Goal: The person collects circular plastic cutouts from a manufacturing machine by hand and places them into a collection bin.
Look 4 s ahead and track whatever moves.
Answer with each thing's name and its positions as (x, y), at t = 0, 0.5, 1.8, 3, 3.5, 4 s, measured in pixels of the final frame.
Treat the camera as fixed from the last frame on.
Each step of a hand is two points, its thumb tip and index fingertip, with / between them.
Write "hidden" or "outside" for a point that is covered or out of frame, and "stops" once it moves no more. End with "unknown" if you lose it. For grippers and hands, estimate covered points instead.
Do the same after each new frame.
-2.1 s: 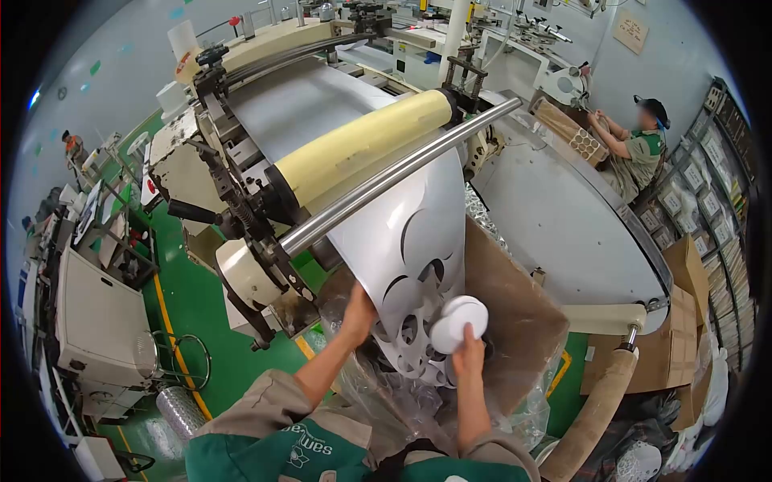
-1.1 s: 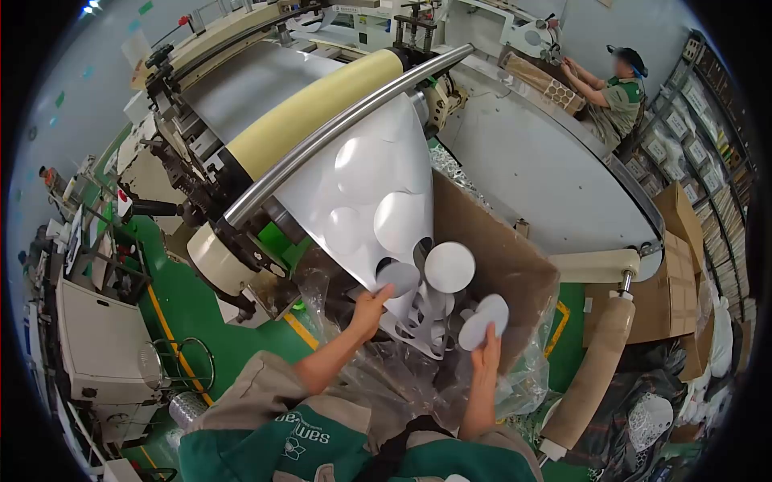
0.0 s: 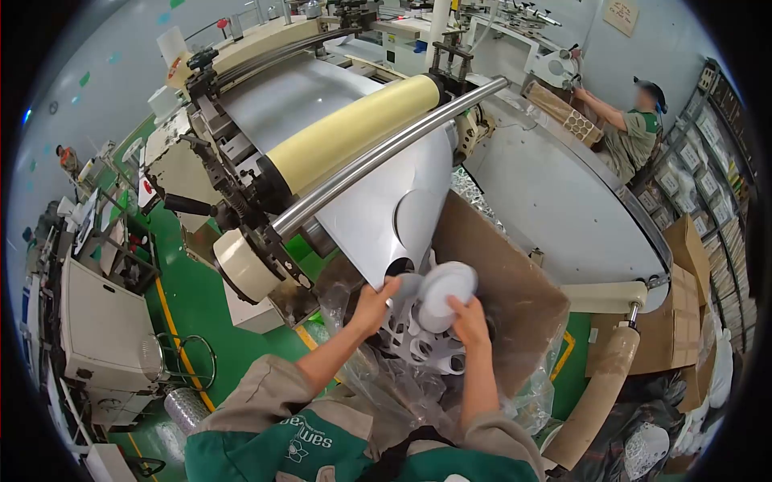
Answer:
stack of white plastic discs: (445, 294) (482, 266) (437, 337) (436, 286) (432, 289) (397, 243)
silver-white die-cut plastic sheet: (388, 214) (381, 214) (398, 224) (379, 221) (374, 220) (378, 192)
left hand: (396, 282)/(399, 286) (410, 242)/(423, 232) (402, 293)/(431, 311) (384, 270)/(385, 266) (377, 272)/(383, 268) (351, 235)/(364, 235)
right hand: (450, 298)/(447, 287) (487, 272)/(485, 261) (446, 332)/(432, 327) (440, 293)/(440, 276) (435, 294)/(433, 282) (407, 247)/(407, 232)

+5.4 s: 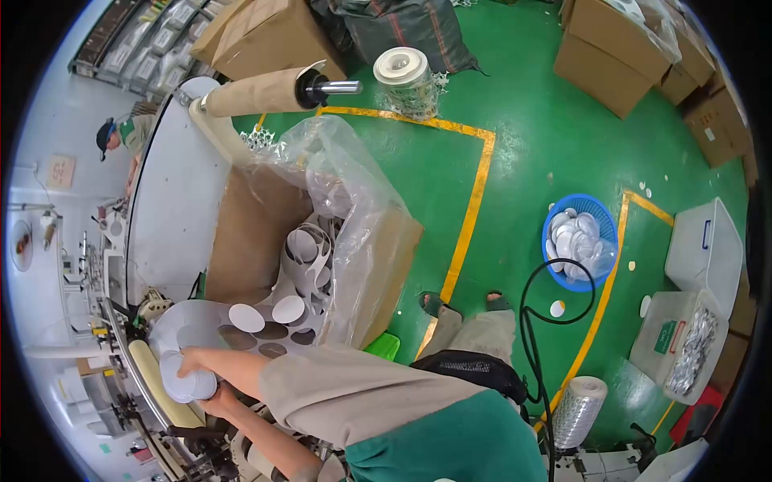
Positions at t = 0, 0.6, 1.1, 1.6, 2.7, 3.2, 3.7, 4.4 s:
stack of white plastic discs: (187, 377) (208, 350) (353, 261) (645, 268) (582, 246) hidden hidden hidden
silver-white die-cut plastic sheet: (199, 330) (200, 309) (232, 343) hidden (270, 367) (218, 371) (222, 346) (204, 343)
clear plastic bag: (598, 255) (598, 255) (598, 255) (612, 253) (620, 266) hidden hidden hidden
left hand: (193, 390)/(192, 376) (208, 362)/(210, 350) (280, 329)/(281, 322) (617, 266)/(615, 251) unknown
right hand: (182, 378)/(181, 363) (200, 343)/(201, 346) (378, 264)/(378, 250) (630, 278)/(637, 278) unknown

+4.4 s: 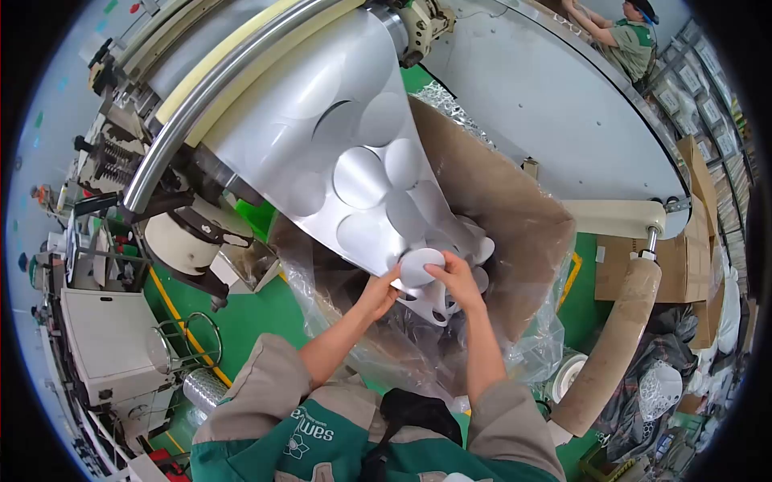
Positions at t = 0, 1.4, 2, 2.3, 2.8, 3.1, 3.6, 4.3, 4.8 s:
stack of white plastic discs: (421, 266) (411, 261) (494, 283) (565, 359) (531, 326) (452, 301) (445, 283) (511, 287) (490, 244)
silver-white die-cut plastic sheet: (338, 151) (335, 137) (342, 138) (352, 167) (340, 173) (336, 171) (324, 183) (303, 165) (263, 156)
left hand: (393, 259)/(397, 253) (385, 253)/(392, 248) (388, 254)/(383, 242) (414, 285)/(413, 274) (397, 269)/(397, 255) (413, 298)/(415, 284) (406, 275)/(407, 260) (350, 223)/(353, 211) (339, 216)/(344, 205)
right hand: (441, 266)/(441, 257) (418, 258)/(416, 246) (492, 291)/(499, 281) (549, 357)/(555, 349) (531, 332)/(536, 317) (465, 307)/(469, 287) (466, 288)/(462, 275) (506, 284)/(513, 266) (488, 250)/(480, 232)

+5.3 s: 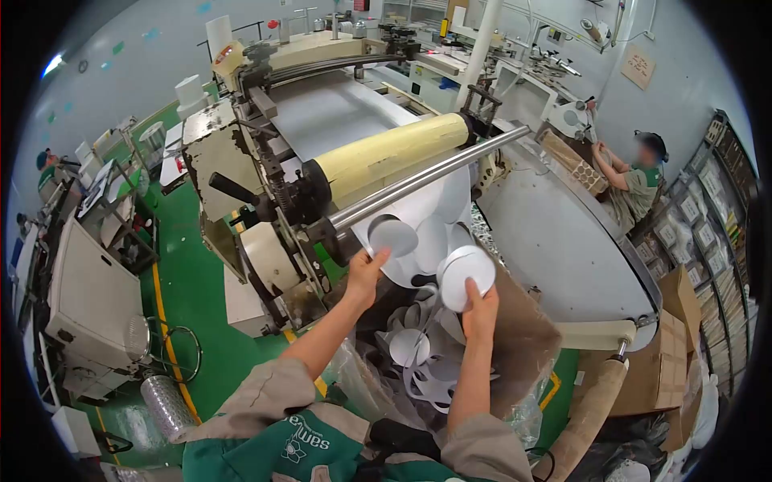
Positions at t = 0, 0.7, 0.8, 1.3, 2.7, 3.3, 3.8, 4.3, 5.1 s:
stack of white plastic discs: (466, 277) (445, 303) (487, 306) (462, 288) (452, 245) (457, 259) (442, 433) (500, 390) (467, 254)
silver-white die-cut plastic sheet: (422, 219) (411, 236) (410, 237) (409, 231) (406, 229) (410, 217) (414, 224) stops
left hand: (385, 250)/(388, 248) (421, 300)/(425, 307) (412, 282)/(415, 284) (390, 253)/(393, 254) (358, 221)/(365, 220) (350, 197)/(359, 190) (377, 237)/(383, 236) (384, 251)/(388, 250) (376, 243)/(380, 243)
right hand: (476, 283)/(485, 270) (458, 308)/(458, 301) (490, 312)/(487, 304) (466, 292)/(469, 284) (445, 251)/(455, 233) (463, 263)/(462, 251) (437, 450)/(431, 445) (492, 405)/(495, 400) (465, 265)/(467, 260)

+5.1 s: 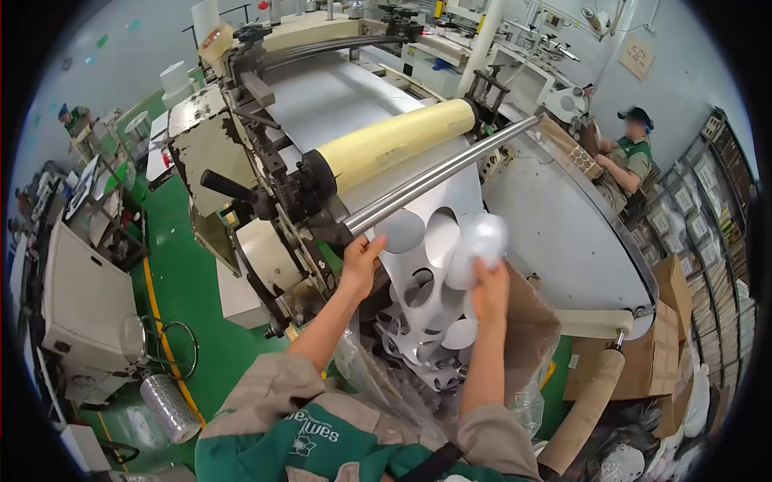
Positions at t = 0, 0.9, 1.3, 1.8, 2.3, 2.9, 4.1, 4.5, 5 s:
stack of white plastic discs: (478, 249) (494, 242) (411, 230) (464, 240) (424, 238) (408, 229) (473, 239) (417, 207) (485, 229)
silver-white die-cut plastic sheet: (428, 217) (420, 227) (422, 198) (414, 214) (438, 195) (449, 195) (426, 214) (422, 194) (421, 213)
left hand: (384, 238)/(387, 237) (366, 213)/(375, 211) (378, 238)/(388, 236) (371, 224)/(379, 217) (372, 229)/(382, 226) (375, 236)/(383, 228) (369, 222)/(376, 214) (361, 209)/(373, 202) (359, 221)/(371, 213)
right hand: (477, 261)/(477, 255) (493, 248)/(498, 231) (418, 235)/(417, 224) (467, 249)/(468, 234) (426, 247)/(426, 241) (418, 238)/(420, 221) (472, 241)/(466, 231) (419, 211)/(421, 195) (489, 230)/(481, 220)

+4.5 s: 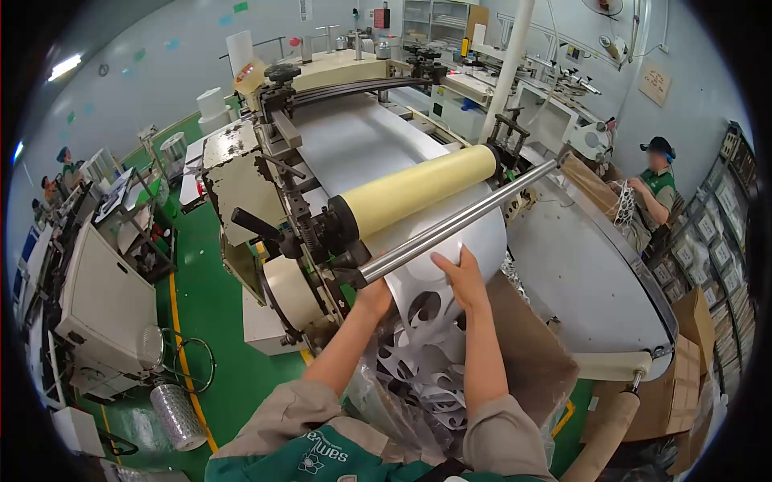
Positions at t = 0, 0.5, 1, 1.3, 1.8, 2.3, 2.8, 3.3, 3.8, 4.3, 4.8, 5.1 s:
stack of white plastic discs: (434, 254) (502, 276) (423, 273) (493, 288) (418, 269) (508, 289) (469, 298) (464, 338) (459, 352) (463, 340) (454, 344) (456, 381)
silver-white die-cut plastic sheet: (440, 241) (439, 260) (451, 254) (444, 268) (424, 270) (433, 265) (439, 265) (440, 261) (442, 272) (428, 265) (457, 252) (445, 278)
left hand: (382, 254)/(394, 247) (379, 265)/(392, 258) (392, 269)/(406, 264) (379, 264)/(395, 257) (393, 271)/(406, 266) (385, 287)/(408, 275) (450, 295)/(462, 277) (411, 308)/(413, 307) (434, 353)/(442, 353) (423, 323)/(428, 321) (437, 313)/(454, 319) (442, 350)/(453, 360)
right hand: (436, 258)/(439, 242) (505, 277)/(498, 267) (430, 270)/(433, 265) (499, 286)/(490, 278) (424, 258)/(423, 248) (514, 290)/(511, 279) (480, 303)/(480, 294) (464, 347)/(472, 321) (461, 359)/(460, 338) (469, 345)/(481, 317) (462, 351)/(470, 342) (462, 388)/(463, 385)

